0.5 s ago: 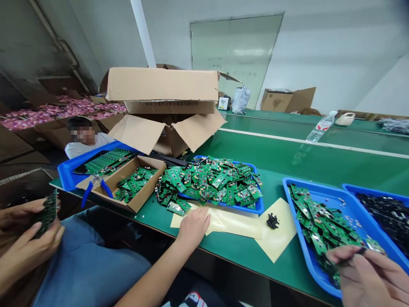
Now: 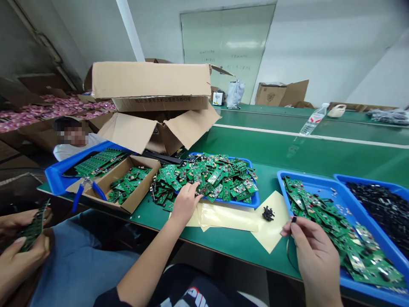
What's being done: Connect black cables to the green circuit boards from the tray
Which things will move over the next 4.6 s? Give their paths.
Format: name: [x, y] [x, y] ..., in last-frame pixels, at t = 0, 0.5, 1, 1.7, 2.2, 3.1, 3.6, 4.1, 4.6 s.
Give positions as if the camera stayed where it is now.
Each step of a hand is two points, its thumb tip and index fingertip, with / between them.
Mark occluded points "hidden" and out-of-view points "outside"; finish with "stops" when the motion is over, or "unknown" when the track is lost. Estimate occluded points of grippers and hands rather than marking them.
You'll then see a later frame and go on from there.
black cable strip: [289, 239] [259, 217] [259, 164] [256, 170] [248, 175] [251, 179] stops
green circuit board: [199, 189] [215, 190] [246, 172] [245, 172] [240, 173] [241, 176] [238, 178] [242, 181] [243, 182]
left hand: [201, 194]/[200, 184] [207, 189]/[211, 192] [248, 180]/[246, 177] [247, 176]/[245, 179] [246, 175]/[242, 176] [251, 177]/[246, 179] [243, 172]/[240, 179] [244, 180]/[248, 181] [245, 179]/[252, 180]
right hand: [290, 225]/[292, 221] [255, 203]/[257, 202] [254, 165]/[260, 163] [257, 175]/[255, 171] [249, 180]/[244, 174] [253, 183]/[252, 185] [253, 185]/[252, 190] [251, 183]/[249, 187] [251, 182]/[250, 188]

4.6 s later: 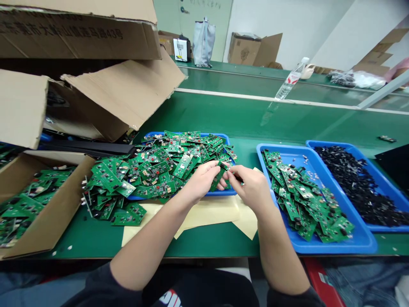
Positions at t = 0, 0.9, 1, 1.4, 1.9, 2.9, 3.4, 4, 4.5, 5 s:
black cable strip: [227, 170] [228, 167] [228, 167] [231, 166] [244, 161] [249, 157] [258, 186] [258, 189] [255, 191] [253, 185]
green circuit board: [219, 174] [220, 173] [221, 173] [224, 172] [220, 167] [228, 163] [229, 169] stops
left hand: [222, 169]/[231, 170] [225, 167]/[227, 175] [225, 167]/[226, 176] [228, 166]/[225, 179] [226, 162]/[222, 175] [229, 168]/[230, 157] [228, 174]/[237, 162] [229, 173]/[234, 159] [231, 179]/[235, 166] [231, 171]/[238, 168]
right hand: [230, 173]/[229, 179] [231, 171]/[229, 174] [231, 170]/[230, 174] [234, 168]/[229, 168] [248, 168]/[248, 159] [239, 178]/[232, 180] [241, 170]/[235, 180] [235, 177]/[235, 186] [231, 176]/[234, 184] [233, 171]/[233, 172]

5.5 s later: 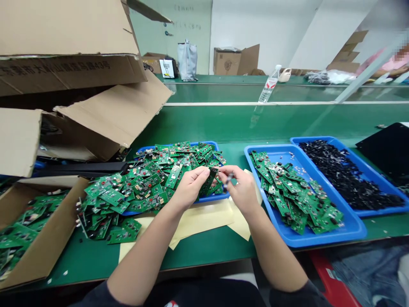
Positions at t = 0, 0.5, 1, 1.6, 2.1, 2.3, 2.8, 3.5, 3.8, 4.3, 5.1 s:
black cable strip: [228, 180] [220, 174] [222, 164] [231, 171] [226, 172] [224, 194] [227, 212] [225, 204] [231, 208] hidden hidden
green circuit board: [212, 177] [215, 180] [212, 171] [213, 174] [216, 173] [211, 173] [213, 174] [214, 179] [215, 181] [209, 174] [300, 181]
left hand: [212, 170]/[215, 182] [216, 176]/[213, 191] [215, 179]/[219, 164] [214, 180]/[221, 165] [215, 180]/[220, 167] [212, 177]/[215, 165] [213, 178]/[216, 167] [215, 181]/[222, 173] [213, 182]/[221, 176] [207, 166]/[206, 158] [225, 173]/[220, 161]
right hand: [221, 174]/[218, 168] [226, 172]/[221, 175] [236, 175]/[232, 171] [222, 179]/[218, 180] [222, 182]/[214, 181] [228, 185]/[216, 187] [217, 182]/[220, 187] [216, 180]/[219, 184] [216, 181]/[219, 185] [217, 176]/[227, 176] [297, 174]/[313, 179]

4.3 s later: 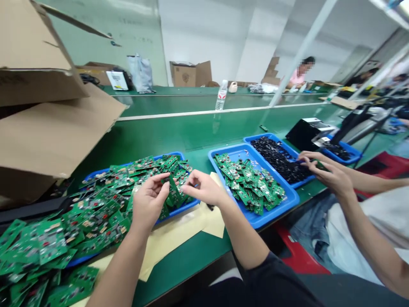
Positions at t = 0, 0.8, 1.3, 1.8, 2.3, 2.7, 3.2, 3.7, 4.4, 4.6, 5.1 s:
black cable strip: hidden hidden [265, 162] [238, 151] [249, 147] [235, 148] [188, 160] [187, 153] [183, 159] [185, 161] [180, 200]
green circuit board: [175, 189] [253, 176] [253, 175] hidden hidden hidden hidden hidden hidden hidden hidden
green circuit board: hidden hidden hidden hidden hidden [169, 188] [173, 188] [175, 187] [175, 181] [175, 190] [173, 198]
left hand: [171, 183]/[170, 175] [189, 185]/[185, 173] [192, 189]/[189, 179] [193, 192]/[191, 180] [190, 191]/[189, 180] [172, 187]/[176, 178] [169, 187]/[173, 179] [176, 188]/[169, 180] [179, 192]/[166, 174] [167, 185]/[163, 177] [175, 187]/[178, 188]
right hand: [183, 190]/[193, 187] [250, 171]/[261, 172] [267, 165]/[278, 158] [233, 178]/[240, 158] [246, 168]/[252, 150] [225, 179]/[239, 155] [191, 193]/[195, 167] [189, 192]/[197, 160] [184, 177]/[197, 158] [187, 176]/[196, 160] [187, 183]/[188, 188]

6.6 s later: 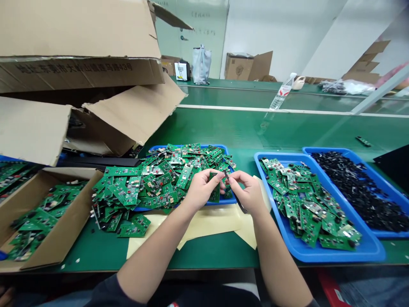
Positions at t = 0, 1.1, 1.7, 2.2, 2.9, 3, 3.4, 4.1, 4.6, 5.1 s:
black cable strip: [235, 194] [237, 208] [238, 204] [237, 173] [234, 167] [233, 167] [232, 172] [243, 201] [245, 201] [224, 188]
green circuit board: [216, 188] [216, 190] [217, 190] [216, 189] [225, 181] [225, 181] [224, 179] [223, 174] [226, 180] [225, 180]
left hand: [227, 174]/[225, 179] [219, 182]/[227, 181] [222, 177]/[227, 181] [225, 175]/[228, 180] [228, 180]/[233, 180] [229, 182]/[234, 180] [227, 183]/[228, 173] [225, 180]/[225, 169] [229, 191]/[230, 177] [227, 187]/[232, 177]
right hand: [231, 180]/[230, 186] [226, 185]/[227, 194] [229, 181]/[230, 188] [231, 177]/[234, 161] [232, 176]/[232, 177] [233, 176]/[232, 178] [230, 180]/[227, 182] [230, 186]/[231, 195] [228, 187]/[232, 197] [231, 178]/[230, 182]

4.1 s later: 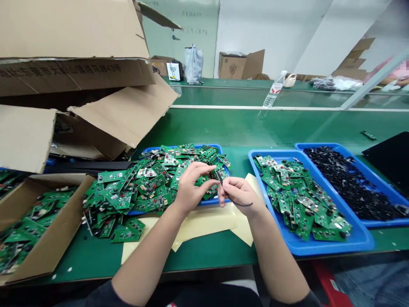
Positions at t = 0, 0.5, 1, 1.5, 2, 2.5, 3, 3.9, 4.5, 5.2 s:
black cable strip: [235, 200] [238, 200] [217, 188] [231, 195] [226, 175] [225, 176] [228, 176] [230, 175] [233, 170] [218, 188]
green circuit board: [215, 174] [218, 180] [218, 180] [219, 178] [220, 182] [220, 184] [220, 185] [220, 182] [219, 177] [213, 175]
left hand: [218, 180]/[218, 169] [221, 191]/[222, 177] [219, 187]/[224, 177] [219, 183]/[222, 169] [220, 187]/[227, 177] [218, 185]/[223, 178] [219, 188]/[224, 181] [222, 190]/[225, 178] [218, 184]/[223, 172] [214, 178]/[215, 166]
right hand: [222, 186]/[224, 195] [220, 187]/[226, 197] [224, 178]/[224, 182] [224, 178]/[226, 185] [227, 176]/[226, 178] [231, 177]/[227, 176] [234, 177]/[229, 175] [234, 180]/[229, 174] [228, 179]/[226, 178] [228, 181]/[223, 183]

